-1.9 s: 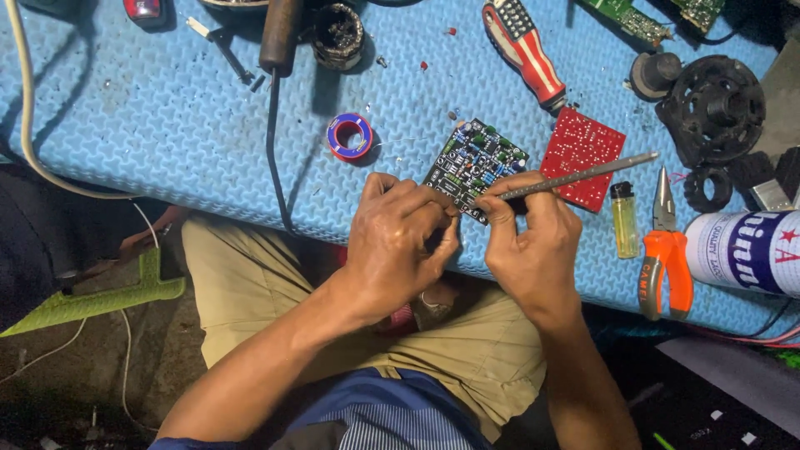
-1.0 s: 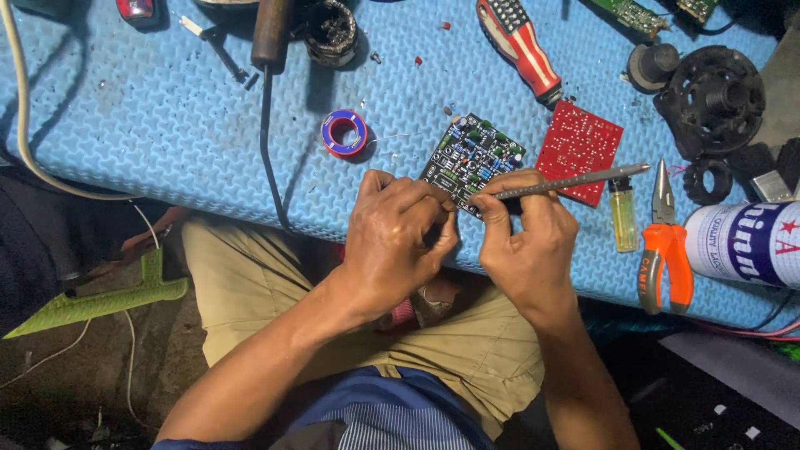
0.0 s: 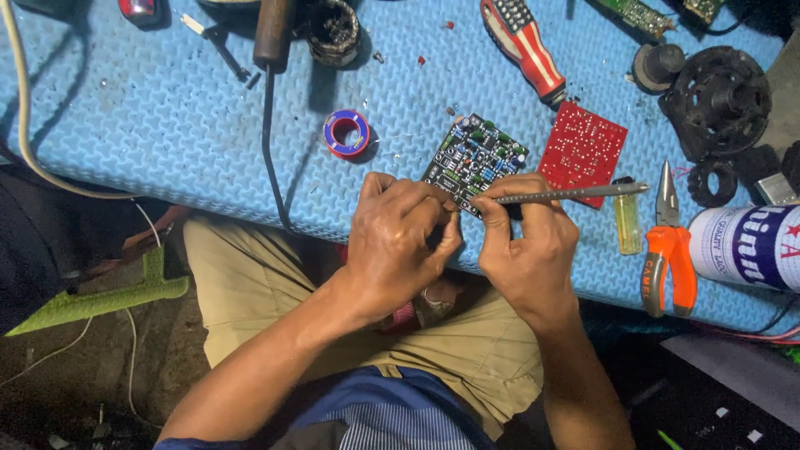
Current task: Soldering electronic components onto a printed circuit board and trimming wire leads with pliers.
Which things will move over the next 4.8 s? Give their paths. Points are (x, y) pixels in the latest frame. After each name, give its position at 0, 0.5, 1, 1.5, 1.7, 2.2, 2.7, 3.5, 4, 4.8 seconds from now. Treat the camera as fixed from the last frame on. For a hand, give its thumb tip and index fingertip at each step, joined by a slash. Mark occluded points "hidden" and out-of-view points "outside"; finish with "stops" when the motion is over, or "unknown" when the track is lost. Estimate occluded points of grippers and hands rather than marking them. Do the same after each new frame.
metal screwdriver shaft: (561, 195) (562, 199) (593, 179) (573, 173) (571, 180) (595, 186) (580, 181) (564, 172) stops
left hand: (451, 213)/(442, 229) (449, 213)/(441, 230) (455, 216)/(448, 229) (456, 213)/(445, 228) (456, 210)/(446, 227) (462, 214)/(450, 223) (454, 209)/(439, 213) stops
right hand: (482, 190)/(489, 202) (477, 194)/(485, 204) (487, 183)/(500, 194) (487, 183)/(492, 193) (490, 182)/(495, 194) (499, 181)/(500, 193) (495, 186)/(498, 197) (486, 183)/(488, 193) stops

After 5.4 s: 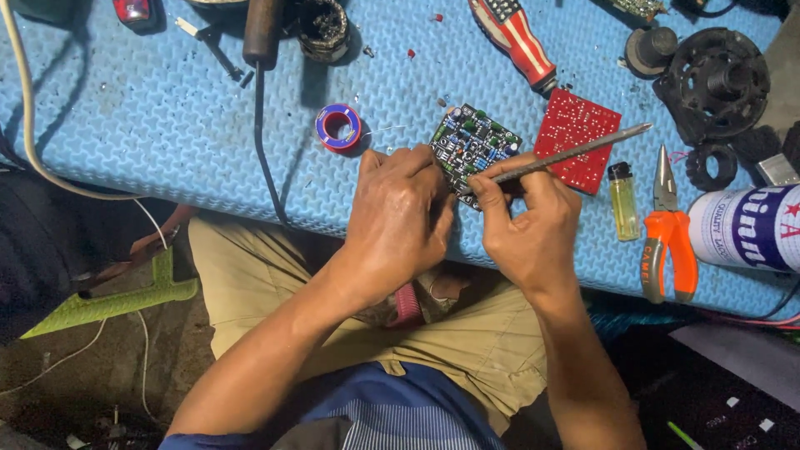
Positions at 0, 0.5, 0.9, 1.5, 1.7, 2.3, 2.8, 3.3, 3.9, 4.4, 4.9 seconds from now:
metal screwdriver shaft: (562, 155) (552, 162) (560, 168) (564, 163) (557, 167) (559, 167) (539, 246) (530, 249) (537, 238) (512, 244) (577, 228)
left hand: (446, 203)/(436, 208) (446, 204)/(434, 208) (446, 204)/(435, 208) (446, 207)/(437, 208) (444, 206)/(436, 208) (444, 210)/(437, 208) (448, 214)/(435, 221) (451, 208)/(439, 221) (447, 209)/(456, 211) (439, 210)/(450, 213) (436, 202)/(441, 208)
right hand: (478, 169)/(486, 178) (471, 176)/(480, 183) (478, 175)/(486, 184) (484, 173)/(490, 182) (479, 174)/(485, 183) (476, 175)/(485, 183) (503, 182)/(485, 175) (477, 188)/(473, 195) (477, 183)/(477, 200) (470, 185)/(472, 203) (516, 174)/(520, 183)

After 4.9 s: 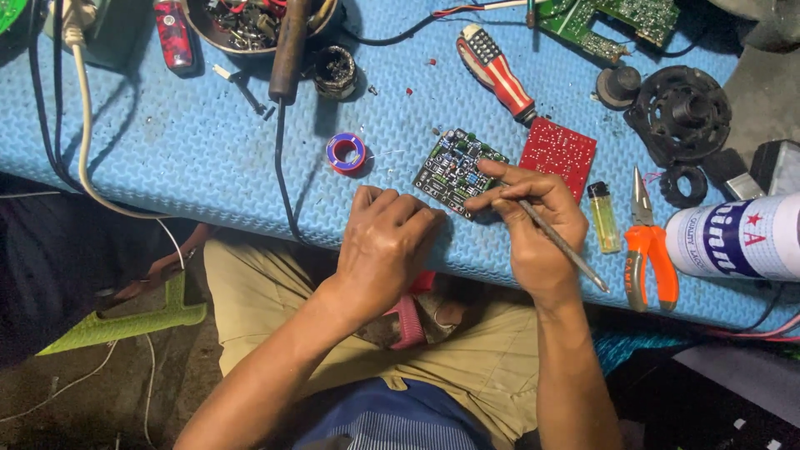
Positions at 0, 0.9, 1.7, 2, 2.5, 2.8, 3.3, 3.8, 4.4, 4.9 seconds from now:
metal screwdriver shaft: (555, 238) (546, 184) (541, 175) (543, 176) (537, 170) (546, 175) (546, 174) (528, 182) (541, 179) (544, 179)
right hand: (500, 192)/(505, 200) (482, 185)/(492, 188) (479, 183)/(490, 186) (481, 184)/(492, 188) (480, 183)/(491, 185) (487, 180)/(496, 183) (484, 187)/(496, 188) (487, 179)/(503, 184) (478, 189)/(489, 192) (481, 185)/(493, 188)

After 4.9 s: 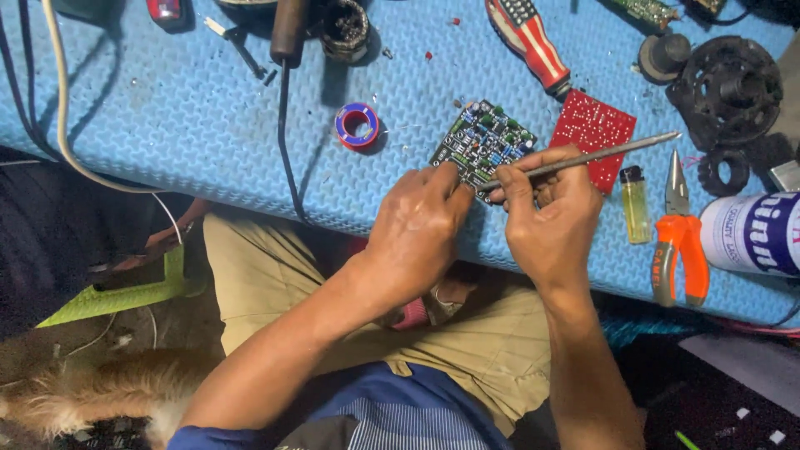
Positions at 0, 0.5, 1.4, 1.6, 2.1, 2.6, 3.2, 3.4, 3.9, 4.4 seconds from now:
metal screwdriver shaft: (579, 160) (582, 163) (584, 166) (582, 163) (581, 165) (599, 166) (578, 163) (576, 163) (582, 167) (572, 168)
right hand: (506, 164)/(520, 169) (507, 166)/(519, 171) (509, 165)/(522, 171) (507, 166)/(520, 172) (507, 168)/(522, 174) (525, 162)/(538, 167) (506, 167)/(520, 173) (508, 167)/(520, 172) (514, 166)/(525, 172) (506, 172)/(519, 177)

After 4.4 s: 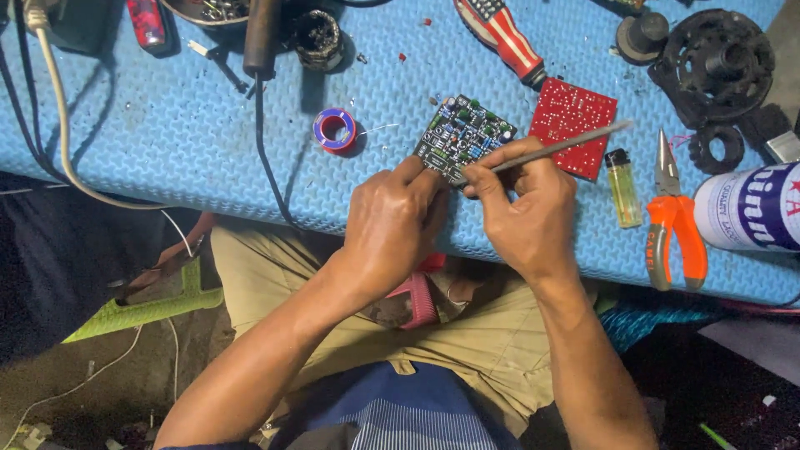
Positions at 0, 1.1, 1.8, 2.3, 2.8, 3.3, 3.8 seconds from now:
metal screwdriver shaft: (540, 154) (564, 149) (536, 211) (533, 211) (553, 175) (551, 161) (547, 150)
left hand: (434, 194)/(435, 199) (434, 185)/(431, 186) (458, 188)/(452, 191) (445, 189)/(452, 188) (434, 189)/(431, 191) (436, 191)/(431, 192) (434, 200)/(433, 197)
right hand: (476, 163)/(489, 167) (490, 157)/(506, 159) (476, 168)/(476, 176) (478, 163)/(478, 175) (506, 163)/(502, 168) (487, 168)/(501, 167) (488, 159)/(497, 161)

